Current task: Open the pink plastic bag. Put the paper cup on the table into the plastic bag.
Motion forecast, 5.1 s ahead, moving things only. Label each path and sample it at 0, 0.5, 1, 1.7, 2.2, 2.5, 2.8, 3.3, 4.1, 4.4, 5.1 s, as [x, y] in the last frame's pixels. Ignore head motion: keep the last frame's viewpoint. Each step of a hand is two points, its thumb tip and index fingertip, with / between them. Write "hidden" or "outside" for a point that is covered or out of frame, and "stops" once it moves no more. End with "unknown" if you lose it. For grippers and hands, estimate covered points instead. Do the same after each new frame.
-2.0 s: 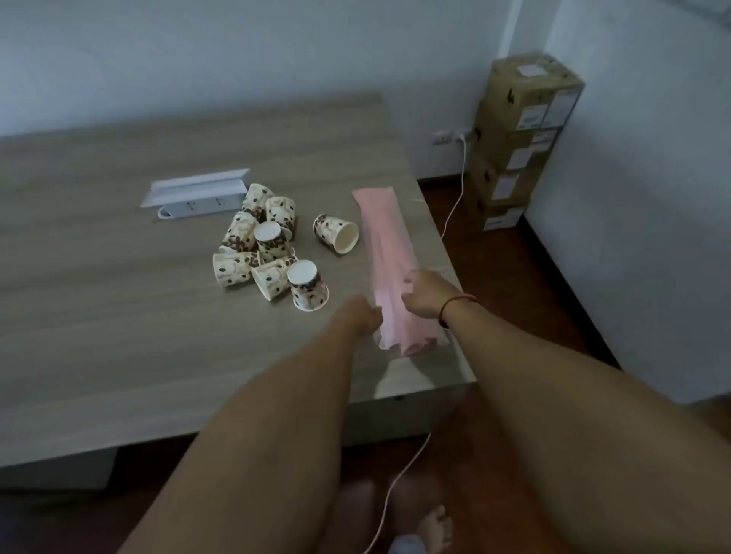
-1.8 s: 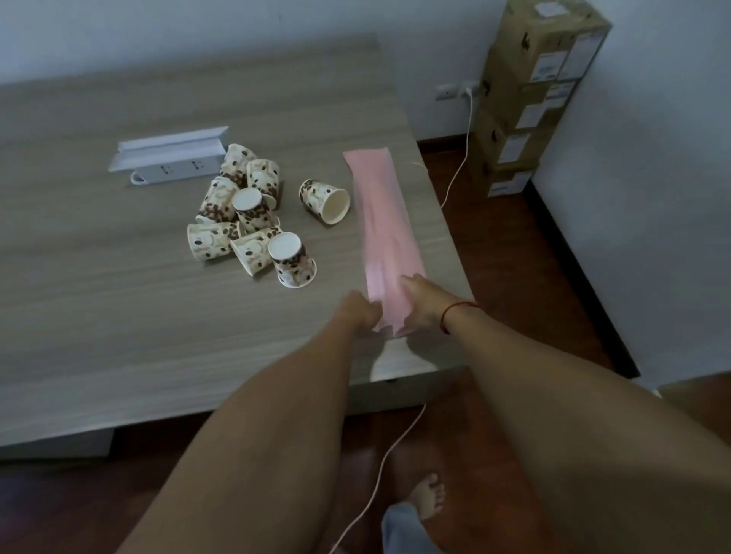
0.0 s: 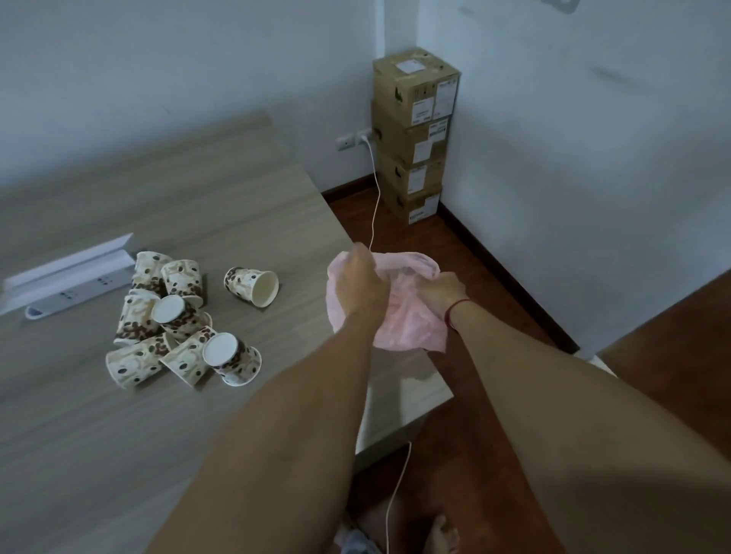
pink plastic bag: [394, 303] [387, 303] [393, 306] [322, 331] [303, 356] [316, 350] [318, 339] [334, 312] [321, 312] [320, 312] [303, 266]
patterned paper cup: [232, 359] [232, 359] [232, 359] [232, 359] [232, 359] [232, 330] [259, 290] hidden hidden hidden hidden
patterned paper cup: [251, 287] [251, 287] [251, 287] [251, 287] [251, 287] [251, 287] [251, 287] [251, 287] [246, 283] [250, 265] [297, 275]
left hand: [375, 270]/[367, 263] [379, 316]/[371, 305] [385, 329]/[364, 307] [251, 303]/[240, 296] [238, 360]/[215, 347] [214, 316]/[183, 313] [228, 281]/[220, 280] [319, 265]/[318, 289] [252, 292]/[260, 265] [269, 265]/[245, 261] [300, 254]/[305, 279]
right hand: [415, 276]/[423, 287] [445, 242]/[444, 251] [424, 226]/[429, 240] [326, 237]/[326, 264] [310, 281]/[313, 293] [331, 278]/[336, 279] [348, 265]/[353, 263] [338, 234]/[345, 240] [317, 248]/[324, 255] [319, 250]/[323, 256] [320, 197]/[311, 211]

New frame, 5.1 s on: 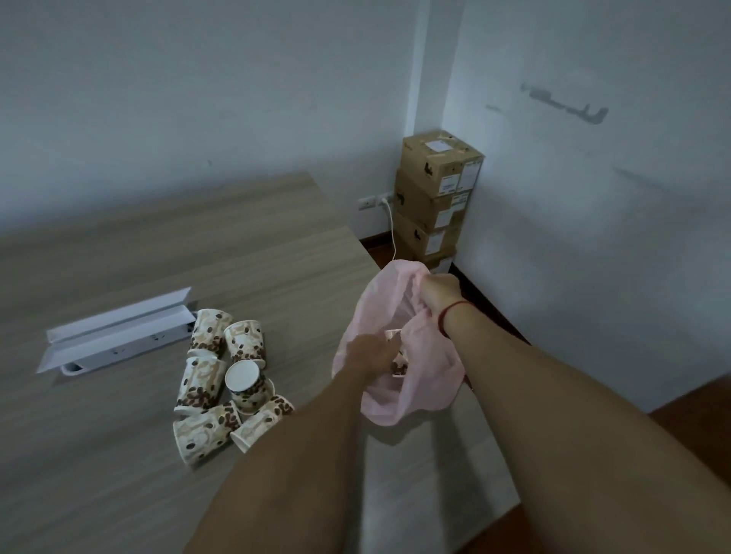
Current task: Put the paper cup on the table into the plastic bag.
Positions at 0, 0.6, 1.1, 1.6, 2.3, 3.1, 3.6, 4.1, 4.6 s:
pink plastic bag: [402, 343] [380, 357] [346, 359] [328, 368] [339, 361] [341, 373] [340, 379] [330, 396] [342, 387]
patterned paper cup: [396, 352] [341, 353] [341, 353] [341, 353] [341, 353] [341, 353] hidden hidden hidden
patterned paper cup: [249, 386] [249, 386] [249, 386] [236, 357] hidden hidden hidden hidden hidden
patterned paper cup: [263, 423] [263, 423] [263, 423] [263, 423] [263, 423] [268, 381] [337, 409] [337, 409] hidden
patterned paper cup: [206, 433] [206, 433] [206, 433] [206, 433] [206, 433] [206, 433] [206, 433] [279, 485] [317, 361]
left hand: [398, 330]/[391, 352] [328, 369]/[317, 355] [268, 340]/[256, 327] [246, 354]/[217, 340] [285, 362]/[291, 379] [293, 380]/[245, 376] [291, 371]/[323, 390] [298, 484]/[260, 489] [314, 359]/[298, 373]
right hand: [422, 276]/[414, 289] [420, 317]/[417, 312] [371, 309]/[377, 321] [338, 316]/[338, 335] [358, 305]/[359, 324] [353, 319]/[348, 340] [355, 317]/[353, 338] [330, 347]/[331, 363] [354, 315]/[355, 324]

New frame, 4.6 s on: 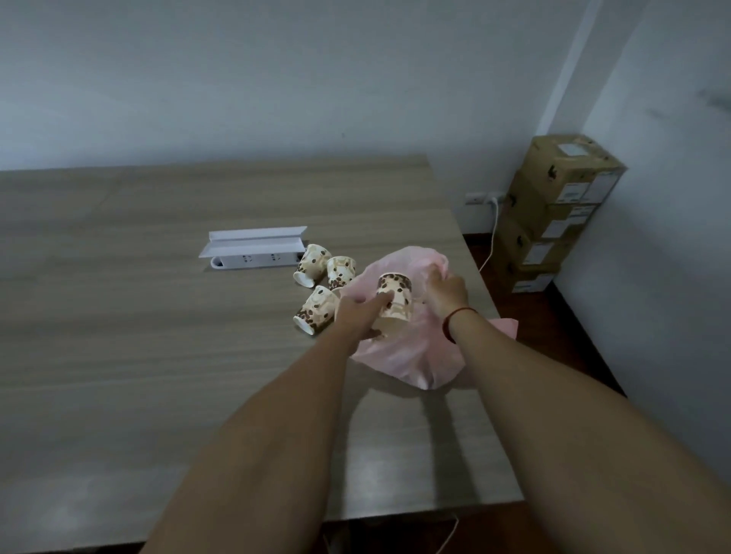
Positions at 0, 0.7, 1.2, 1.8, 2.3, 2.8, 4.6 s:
pink plastic bag: [409, 326] [414, 309] [385, 308] [401, 314] [426, 301] [415, 302] [402, 300]
patterned paper cup: [318, 310] [318, 310] [322, 304] [377, 270] [433, 255] hidden hidden
left hand: [393, 292]/[375, 305] [373, 261]/[385, 266] [340, 312]/[313, 293] [386, 269]/[367, 265] [425, 262]/[435, 285] [371, 259]/[377, 267] [355, 263]/[361, 268]
right hand: [436, 266]/[435, 279] [442, 249]/[434, 262] [405, 242]/[399, 256] [428, 236]/[418, 254] [457, 246]/[444, 258] [433, 236]/[426, 248] [436, 227]/[419, 246]

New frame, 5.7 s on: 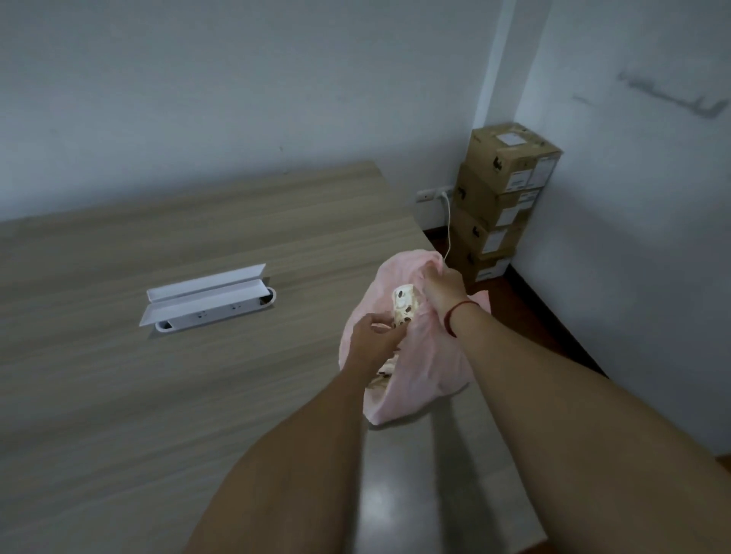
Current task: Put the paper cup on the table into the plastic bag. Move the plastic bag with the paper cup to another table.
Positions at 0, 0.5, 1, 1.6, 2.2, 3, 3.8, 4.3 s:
pink plastic bag: [409, 340] [417, 343] [406, 344] [413, 297] [540, 301] hidden hidden hidden
patterned paper cup: [404, 306] [393, 353] [393, 353] hidden hidden hidden hidden hidden
left hand: [413, 324]/[398, 326] [366, 346]/[359, 351] [364, 371]/[371, 370] [371, 238]/[367, 249] [512, 211]/[504, 219] unknown

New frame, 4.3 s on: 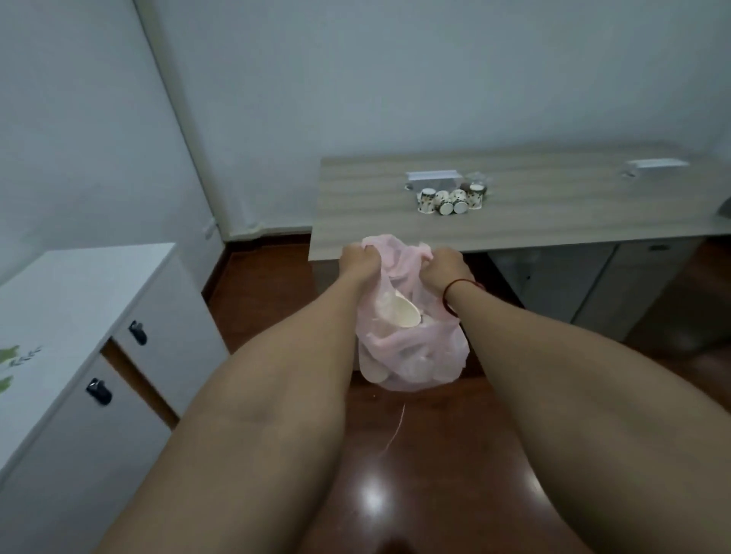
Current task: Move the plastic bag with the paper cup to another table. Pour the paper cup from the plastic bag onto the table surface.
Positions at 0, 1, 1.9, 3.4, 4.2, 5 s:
pink plastic bag: [409, 316] [501, 189] [545, 184] [523, 188] [503, 200] [519, 183]
patterned paper cup: [476, 195] [476, 195] [476, 195] [510, 179] hidden hidden
patterned paper cup: [459, 202] [459, 202] [459, 202] [459, 202] [461, 198] [500, 168]
left hand: [366, 252]/[369, 258] [480, 157]/[473, 168] [520, 168]/[517, 179] [511, 164]/[516, 175] [462, 194]/[454, 194] [504, 164]/[501, 171]
right hand: [426, 258]/[430, 263] [512, 157]/[509, 161] [540, 154]/[540, 160] [521, 154]/[517, 160] [486, 180]/[485, 187] [513, 150]/[507, 156]

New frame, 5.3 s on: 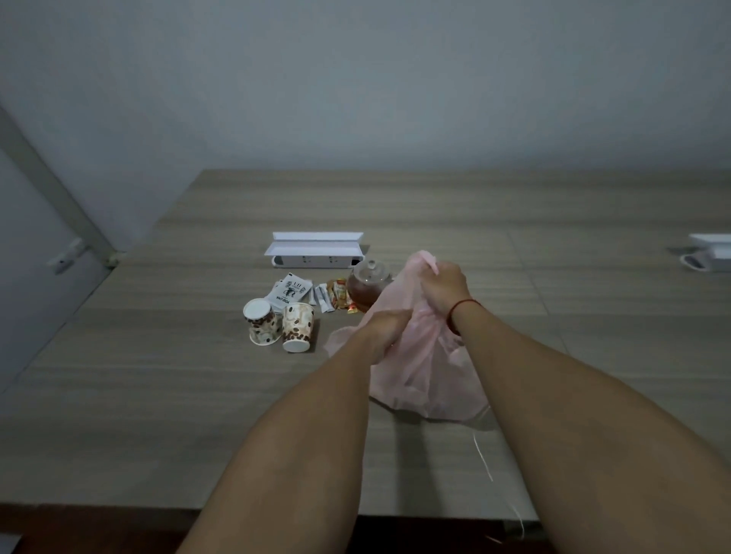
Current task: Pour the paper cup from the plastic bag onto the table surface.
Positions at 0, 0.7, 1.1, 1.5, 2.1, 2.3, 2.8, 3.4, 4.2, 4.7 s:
pink plastic bag: [420, 348] [415, 354] [400, 354] [396, 351] [404, 355] [400, 357] [397, 358] [379, 341] [349, 359] [322, 358]
patterned paper cup: [298, 327] [298, 327] [302, 314] [321, 324] [358, 336] [357, 343] [358, 359] hidden hidden hidden
left hand: [418, 312]/[416, 324] [405, 325]/[410, 328] [319, 316]/[302, 313] [335, 330]/[305, 332] [366, 336]/[362, 353] [356, 334]/[354, 358] [360, 366]/[349, 387] [308, 273]/[309, 280] [293, 296]/[300, 312] [262, 298]/[254, 298]
right hand: [427, 268]/[417, 278] [393, 278]/[388, 290] [374, 292]/[377, 300] [376, 296]/[378, 298] [382, 285]/[387, 290] [380, 288]/[384, 292] [375, 295]/[377, 302] [404, 266]/[412, 258] [367, 278]/[368, 277] [313, 298]/[322, 298]

